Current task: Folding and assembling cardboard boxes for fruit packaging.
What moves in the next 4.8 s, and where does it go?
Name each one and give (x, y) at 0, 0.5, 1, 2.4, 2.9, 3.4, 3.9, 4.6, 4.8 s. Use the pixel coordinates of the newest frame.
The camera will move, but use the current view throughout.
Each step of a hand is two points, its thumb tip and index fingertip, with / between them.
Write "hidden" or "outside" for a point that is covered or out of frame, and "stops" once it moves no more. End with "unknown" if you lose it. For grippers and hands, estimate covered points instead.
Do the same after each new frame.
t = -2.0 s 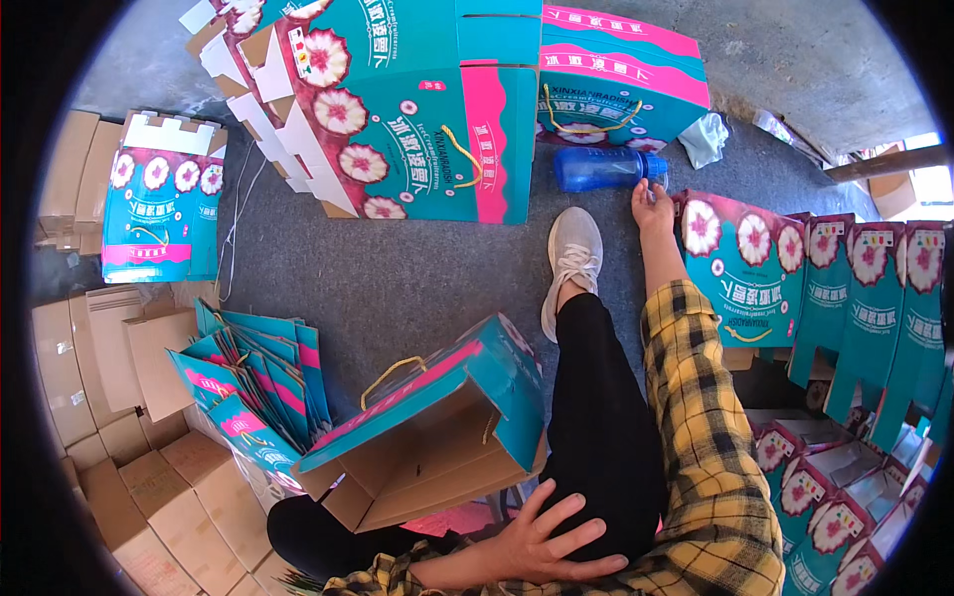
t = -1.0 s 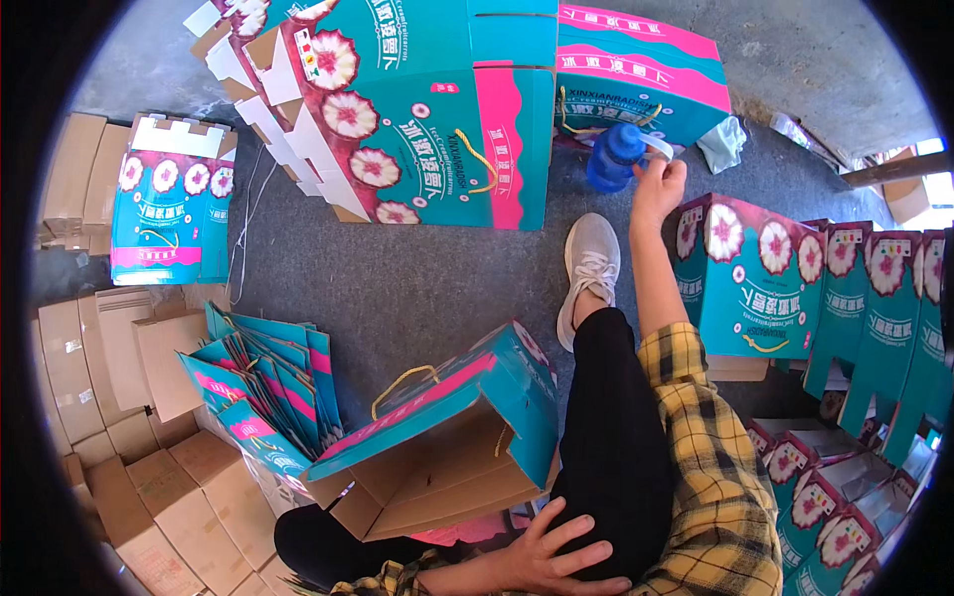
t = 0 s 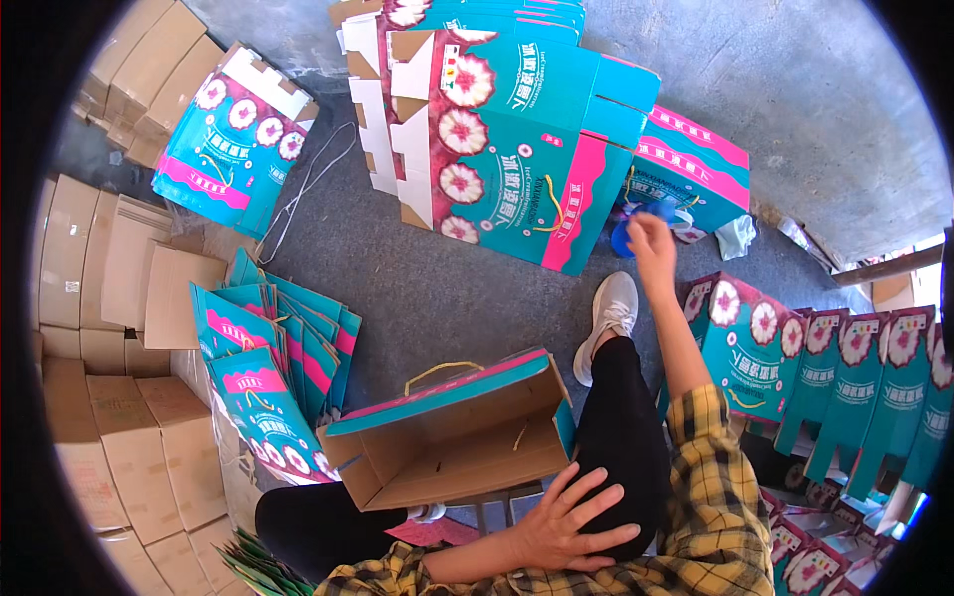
teal and pink fruit box: (450, 432) (450, 432) (450, 432) (466, 394) (475, 391) (484, 379) stops
flattened teal and pink fruit box: (514, 149) (508, 144) (469, 127) (464, 141) stops
left hand: (612, 559)/(637, 529) (612, 558)/(635, 525) (608, 558)/(630, 526) (354, 431)/(336, 407) (348, 427)/(338, 410) (357, 420)/(350, 413) (387, 437)/(378, 412) (373, 444)/(369, 426) (374, 442)/(368, 420)
right hand: (632, 222)/(638, 216) (588, 186)/(593, 192) (546, 158)/(558, 168) (517, 405)/(514, 393) (550, 351)/(560, 324) (520, 325)/(565, 301) (520, 340)/(549, 315) (555, 375)/(551, 326) (543, 383)/(522, 325)

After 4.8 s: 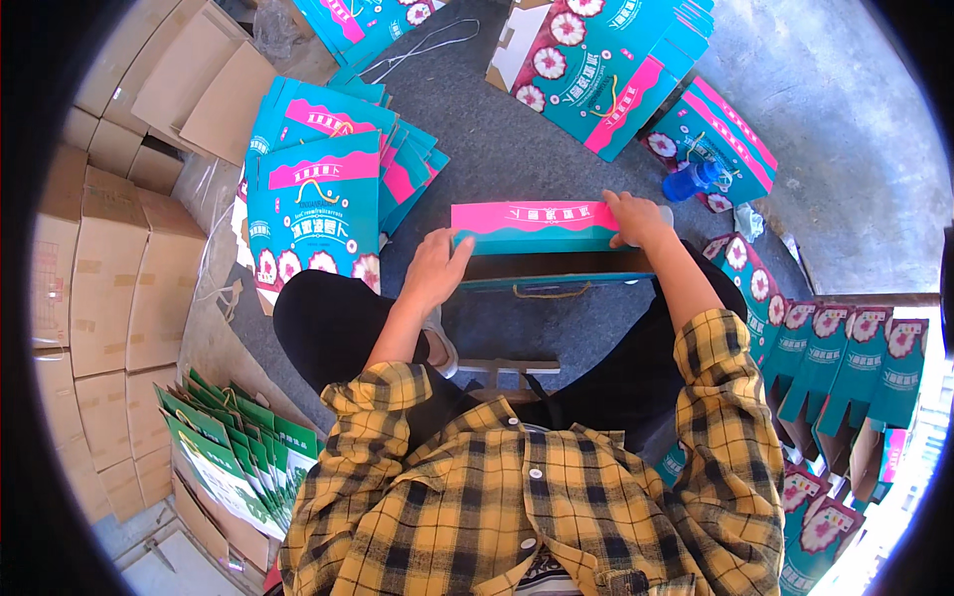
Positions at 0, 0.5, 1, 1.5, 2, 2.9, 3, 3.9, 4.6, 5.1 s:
teal and pink fruit box: (546, 246) (544, 250) (547, 251) (549, 251) (547, 252) (579, 220) (626, 214) (771, 307) stops
left hand: (468, 238)/(454, 228) (484, 271)/(441, 224) (484, 273)/(442, 223) (482, 271)/(442, 221) (481, 271)/(442, 222) (474, 230)/(456, 217) (505, 210)/(489, 181) (721, 321)/(717, 279) (644, 323)/(668, 311) (403, 273)/(391, 237)
right hand: (614, 242)/(610, 193) (609, 245)/(606, 197) (608, 243)/(608, 199) (627, 249)/(652, 247) (613, 257)/(638, 233) (656, 204)/(676, 199) (707, 201)/(720, 202) (761, 384)/(763, 381) (767, 336)/(744, 330) (739, 351)/(720, 354)

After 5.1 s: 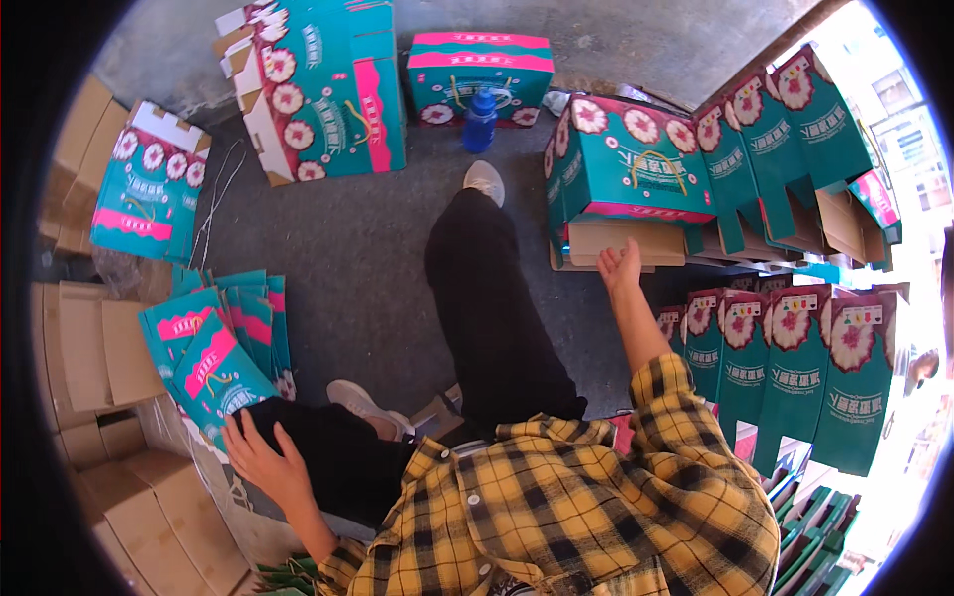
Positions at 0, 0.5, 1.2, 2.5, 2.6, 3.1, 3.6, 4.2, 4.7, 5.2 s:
teal and pink fruit box: (221, 384) (221, 384) (221, 384) (128, 485) (124, 468) (236, 267) (336, 359) (353, 298) (360, 313) (365, 309)
left hand: (270, 423)/(241, 407) (262, 440)/(244, 427) (325, 421)/(299, 432) outside/(179, 584) (181, 588)/(171, 572) (212, 407)/(218, 388) (372, 414)/(321, 354) (333, 414)/(299, 379) (339, 405)/(315, 372) (353, 420)/(338, 379)
right hand: (633, 231)/(623, 244) (481, 209)/(474, 189) (410, 269)/(401, 250) (395, 275)/(389, 254) (385, 280)/(380, 257) (322, 263)/(316, 224) (330, 311)/(326, 308) (398, 182)/(401, 184) (366, 186)/(373, 163) (339, 146)/(358, 137)

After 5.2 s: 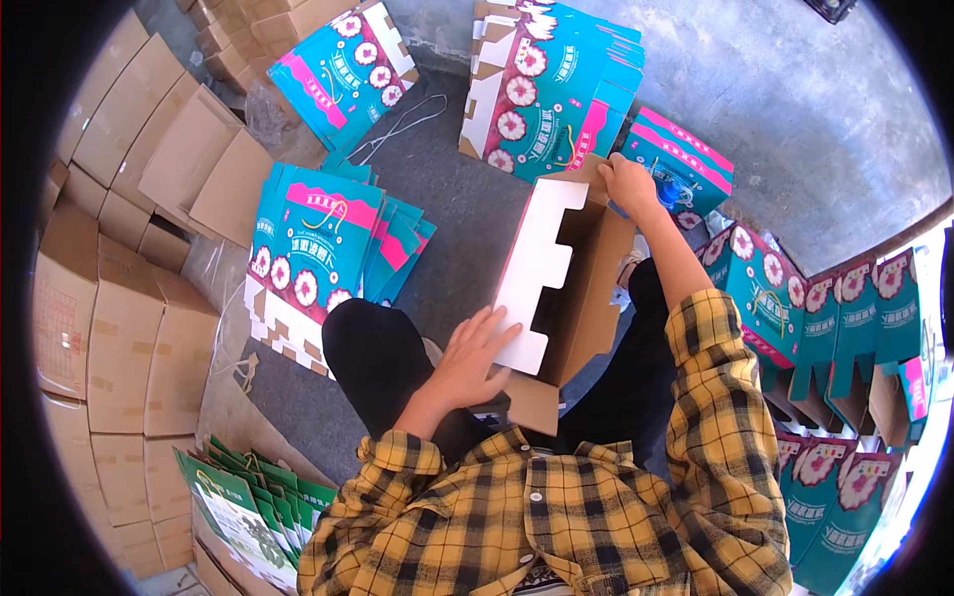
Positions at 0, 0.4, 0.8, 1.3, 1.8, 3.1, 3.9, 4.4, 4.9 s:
teal and pink fruit box: (563, 286) (555, 290) (556, 285) (554, 286) (539, 277) (526, 276) (518, 274) (527, 308) (522, 226)
left hand: (503, 363)/(518, 323) (505, 377)/(508, 348) (514, 332)/(508, 325) (574, 381)/(558, 340) (523, 359)/(525, 335) (509, 337)/(502, 307) (497, 327)/(477, 296) (417, 302)/(438, 305) (432, 300)/(436, 285)
right hand: (602, 162)/(615, 165) (594, 191)/(605, 192) (585, 234)/(589, 221) (593, 225)/(592, 220) (611, 226)/(620, 231) (583, 291)/(569, 259) (582, 256)/(587, 231) (606, 204)/(599, 230) (636, 191)/(616, 210)

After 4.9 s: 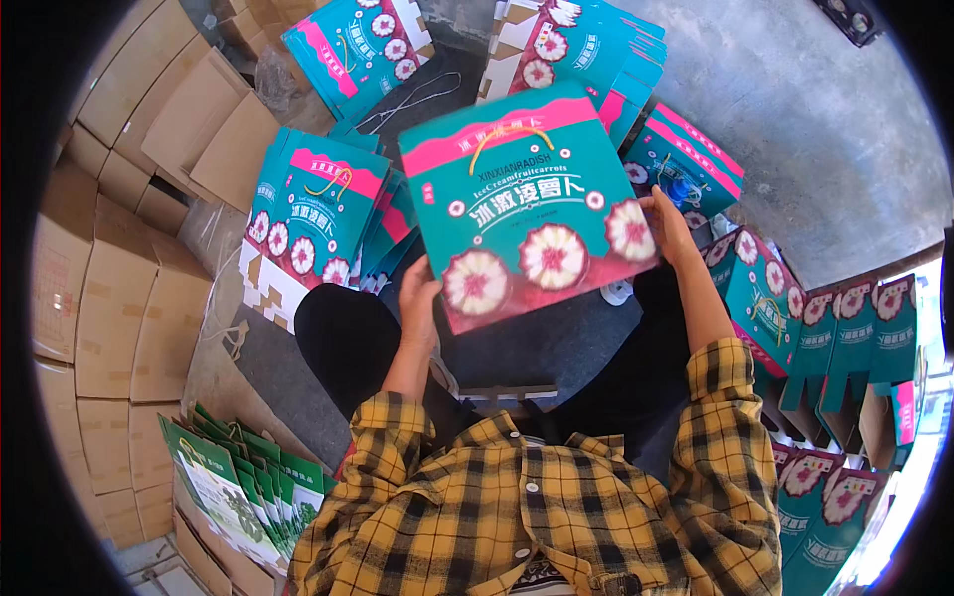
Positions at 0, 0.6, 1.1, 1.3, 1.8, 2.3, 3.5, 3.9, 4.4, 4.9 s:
teal and pink fruit box: (529, 206) (532, 254) (524, 271) (521, 274) stops
left hand: (430, 274)/(435, 260) (423, 290)/(430, 279) (453, 282)/(445, 279) (467, 288)/(450, 285) (470, 292)/(450, 287) (468, 289)/(448, 285) (461, 292)/(448, 279) (468, 311)/(424, 281) (466, 311)/(425, 283) (465, 313)/(440, 292)
right hand: (647, 183)/(625, 200) (619, 225)/(609, 227) (576, 231)/(578, 227) (567, 249)/(574, 248) (580, 254)/(582, 252) (563, 231)/(571, 231) (574, 264)/(554, 214) (574, 259)/(556, 216) (582, 253)/(597, 256) (582, 274)/(604, 260)

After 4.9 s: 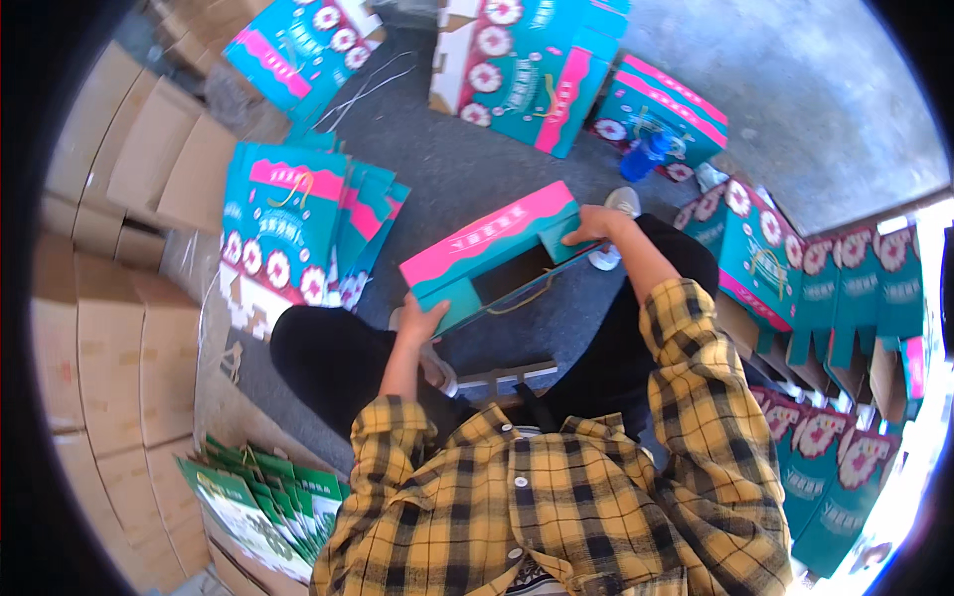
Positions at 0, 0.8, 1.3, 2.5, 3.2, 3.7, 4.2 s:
teal and pink fruit box: (499, 259) (785, 203) (782, 238) (773, 236) stops
left hand: (447, 300)/(419, 282) (731, 229)/(733, 164) (731, 271)/(733, 220) (560, 357)/(568, 316) (322, 278)/(336, 273) (315, 279)/(338, 269) (289, 276)/(295, 272)
right hand: (563, 244)/(586, 225) (804, 289)/(825, 281) (783, 319)/(804, 325) (685, 271)/(689, 243) (552, 227)/(541, 213) (548, 225)/(537, 212) (554, 230)/(545, 215)

